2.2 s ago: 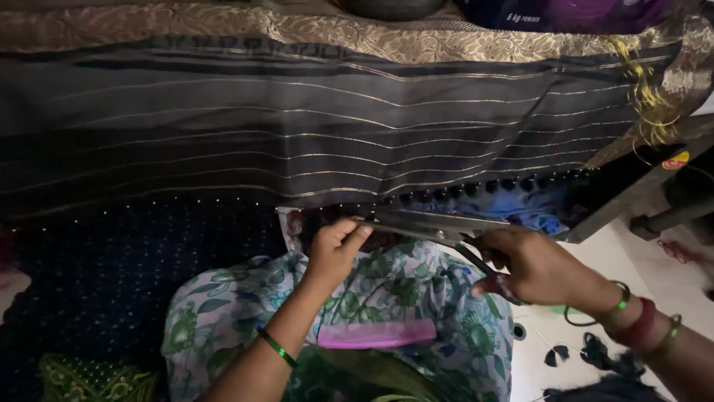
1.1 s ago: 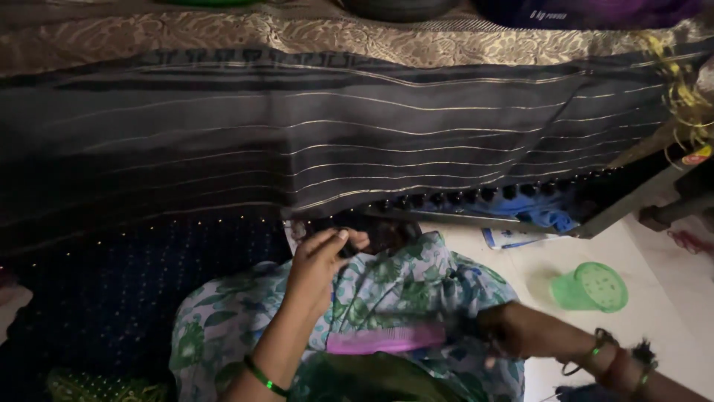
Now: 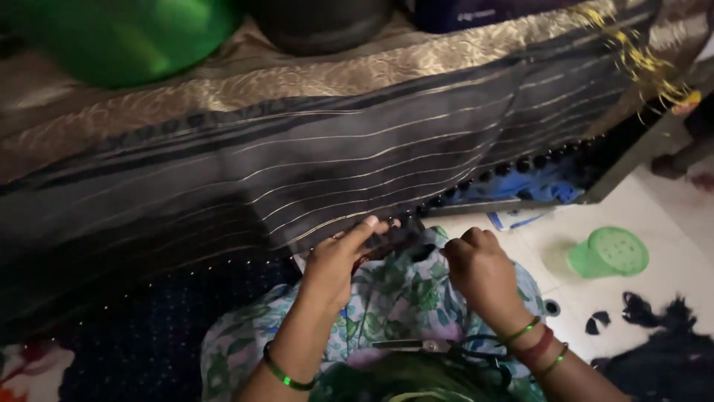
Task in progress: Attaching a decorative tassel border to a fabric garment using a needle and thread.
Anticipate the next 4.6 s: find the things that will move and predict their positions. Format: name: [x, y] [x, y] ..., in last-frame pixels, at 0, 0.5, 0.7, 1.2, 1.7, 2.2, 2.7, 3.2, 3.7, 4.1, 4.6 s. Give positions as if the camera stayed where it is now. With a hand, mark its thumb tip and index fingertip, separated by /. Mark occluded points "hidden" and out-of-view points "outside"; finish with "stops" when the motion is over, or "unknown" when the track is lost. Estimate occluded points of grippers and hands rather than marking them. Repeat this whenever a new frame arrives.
pink plastic comb: [374, 356] [374, 356] [374, 356] [374, 356] [374, 356] [374, 356] [374, 356] [374, 356] [444, 351] [424, 359] [609, 252]
black saree with gold stripes: [346, 162] [347, 160] [339, 140] stops
needle with black tassel thread: [442, 250] [445, 252] [447, 261] [410, 297] [404, 302] [400, 292] [346, 285] [408, 241] [434, 229] [431, 232] [442, 257]
left hand: [370, 222]/[379, 221] [381, 232]/[381, 228] [381, 265]/[368, 241] [406, 317]/[396, 315] [406, 321]/[403, 324] [403, 306]/[405, 297] [343, 274]/[345, 266] [411, 247]/[412, 239] [435, 235]/[437, 229] [433, 238]/[434, 231] [442, 248]/[443, 242]
right hand: [445, 253]/[449, 254] [451, 255]/[452, 251] [449, 263]/[451, 258] [436, 276]/[437, 277] [417, 289]/[418, 287] [406, 291]/[408, 285] [411, 334]/[402, 330] [409, 359]/[406, 352] [443, 380]/[435, 345] [455, 383]/[456, 378] [582, 275]/[574, 273]

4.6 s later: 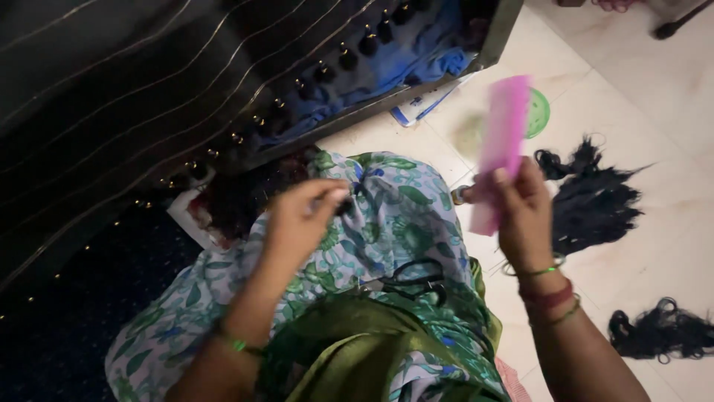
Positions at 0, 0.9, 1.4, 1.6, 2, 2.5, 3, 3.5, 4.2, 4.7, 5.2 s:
pink plastic comb: [501, 151] [484, 195] [475, 200] [472, 192] [392, 280] stops
black saree with gold stripes: [162, 84] [162, 84] [162, 84] [162, 84] [162, 84] [162, 84] [193, 137] [188, 143] [168, 151] [163, 155] [159, 154]
needle with black tassel thread: [345, 202] [427, 217] [419, 219] [384, 218] [344, 255] [291, 263] [312, 249] [264, 250] [239, 252] [234, 258] [229, 260]
left hand: [341, 193]/[343, 184] [414, 228]/[421, 225] [405, 232]/[412, 228] [381, 220]/[383, 213] [337, 264]/[345, 255] [279, 272]/[280, 258] [217, 219]/[215, 209] [240, 241]/[243, 238] [244, 272]/[242, 262] [241, 277]/[243, 270] [238, 279]/[241, 273]
right hand: [490, 176]/[483, 175] [493, 226]/[496, 221] [489, 231]/[488, 219] [481, 222]/[483, 203] [359, 261]/[347, 252] [317, 226]/[314, 222] [321, 225]/[317, 222] [274, 249]/[265, 239] [276, 244]/[236, 244] [259, 249]/[231, 249] [258, 247]/[226, 248]

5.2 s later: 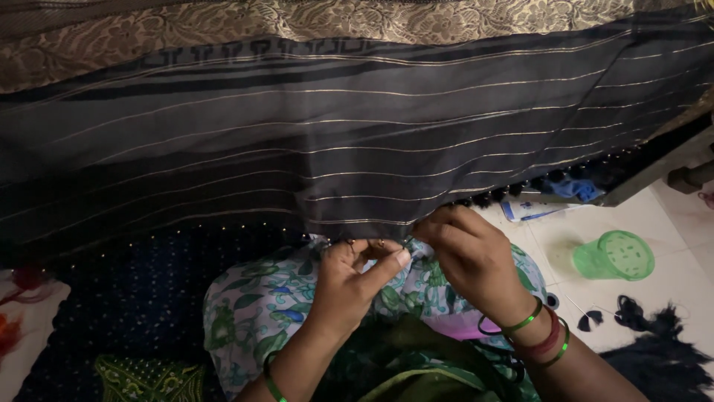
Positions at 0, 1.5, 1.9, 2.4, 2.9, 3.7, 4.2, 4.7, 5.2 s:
needle with black tassel thread: [409, 239] [409, 244] [409, 252] [412, 245] [422, 240] [430, 221] [400, 264] [386, 255] [397, 253]
left hand: [403, 258]/[401, 255] [404, 263]/[403, 257] [406, 265]/[404, 254] [400, 264]/[390, 235] [411, 240]/[426, 241] [401, 241]/[415, 245] [394, 257]/[403, 254] [382, 250]/[395, 245] [397, 236]/[407, 237]
right hand: [434, 240]/[418, 228] [430, 246]/[420, 237] [424, 251]/[425, 238] [438, 246]/[437, 241] [450, 253]/[453, 247] [484, 204]/[489, 197] [415, 321]/[419, 315] [408, 238]/[393, 237] [402, 259]/[392, 268]

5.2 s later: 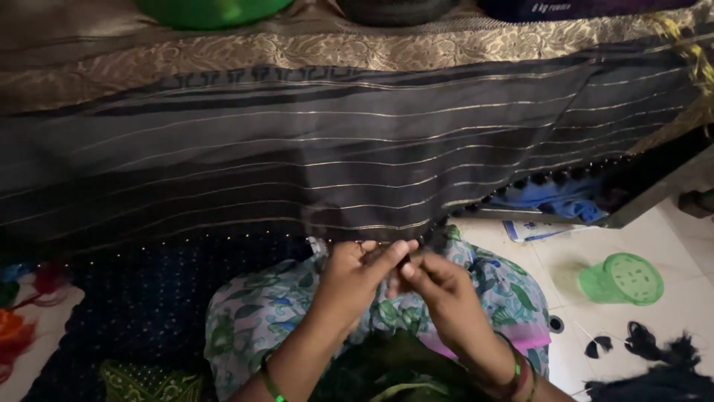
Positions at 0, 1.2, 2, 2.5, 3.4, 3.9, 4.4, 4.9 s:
needle with black tassel thread: [403, 265] [413, 272] [431, 271] [405, 246] [405, 254] [403, 259] [406, 263] [412, 269]
left hand: [402, 248]/[412, 249] [397, 245]/[402, 243] [381, 244]/[383, 239] [392, 261]/[390, 258] [396, 268]/[396, 264] [396, 271]/[401, 268] [402, 275]/[402, 273] [403, 273]/[400, 271]
right hand: [407, 270]/[397, 279] [474, 284]/[472, 271] [439, 278]/[438, 268] [430, 264]/[411, 241] [428, 261]/[414, 247] [427, 263]/[414, 249] [428, 265]/[418, 251] [432, 271]/[428, 266]

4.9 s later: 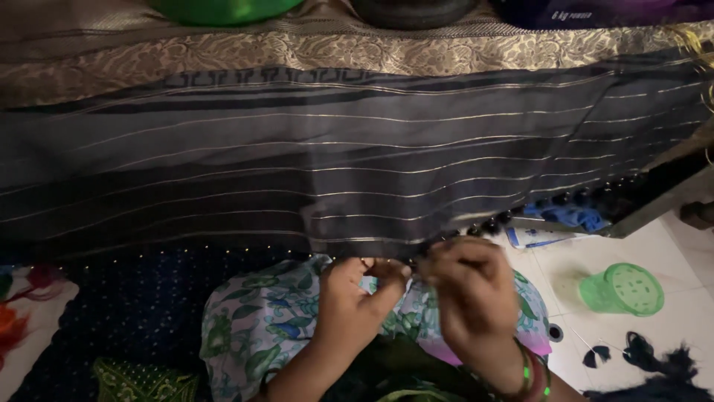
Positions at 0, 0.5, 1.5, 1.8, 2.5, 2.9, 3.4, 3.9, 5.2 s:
black saree with gold stripes: [357, 160] [362, 158] [361, 154] [364, 155] [362, 154] [362, 153] [366, 150] [362, 152] [367, 148]
needle with black tassel thread: [415, 268] [427, 261] [436, 262] [409, 276] [387, 260] [407, 264] [409, 283] [393, 269] [394, 245]
left hand: [404, 272]/[402, 270] [413, 255]/[428, 254] [409, 275]/[416, 269] [402, 272]/[412, 268] [387, 266]/[389, 254] [406, 246]/[419, 251] [395, 243]/[404, 243] [389, 258]/[400, 258] [396, 257]/[395, 247]
right hand: [434, 271]/[431, 265] [452, 260]/[450, 250] [499, 263]/[505, 254] [430, 336]/[436, 341] [397, 249]/[391, 257] [414, 264]/[396, 276] [419, 295]/[404, 298] [401, 309]/[389, 317] [405, 238]/[397, 242]

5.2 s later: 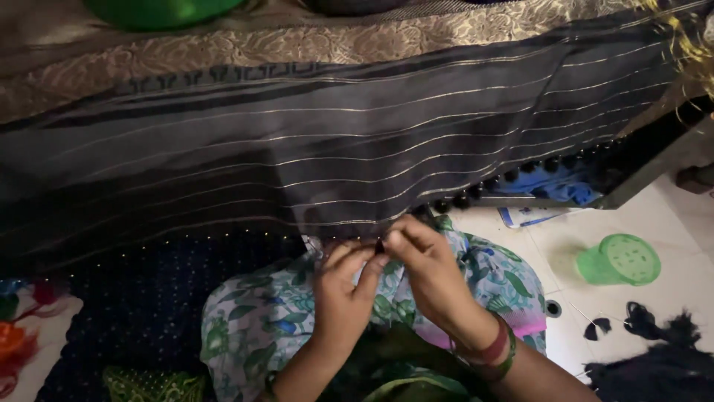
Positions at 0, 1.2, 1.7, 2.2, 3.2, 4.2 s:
black saree with gold stripes: [346, 151] [368, 144] [361, 143] [362, 145] [344, 145] [311, 144]
needle with black tassel thread: [380, 246] [383, 235] [385, 237] [389, 238] [376, 241] [378, 263]
gold thread strand: hidden hidden [668, 15] [674, 19] [457, 254] [398, 274]
left hand: [382, 257]/[381, 248] [377, 236]/[385, 233] [377, 238]/[384, 234] [378, 240]/[387, 236] [361, 232]/[376, 234] [369, 226]/[384, 229]
right hand: [392, 238]/[384, 242] [687, 74]/[704, 65] [662, 54]/[669, 48] [669, 48]/[673, 44] [558, 229]/[571, 235] [429, 308]/[411, 263]

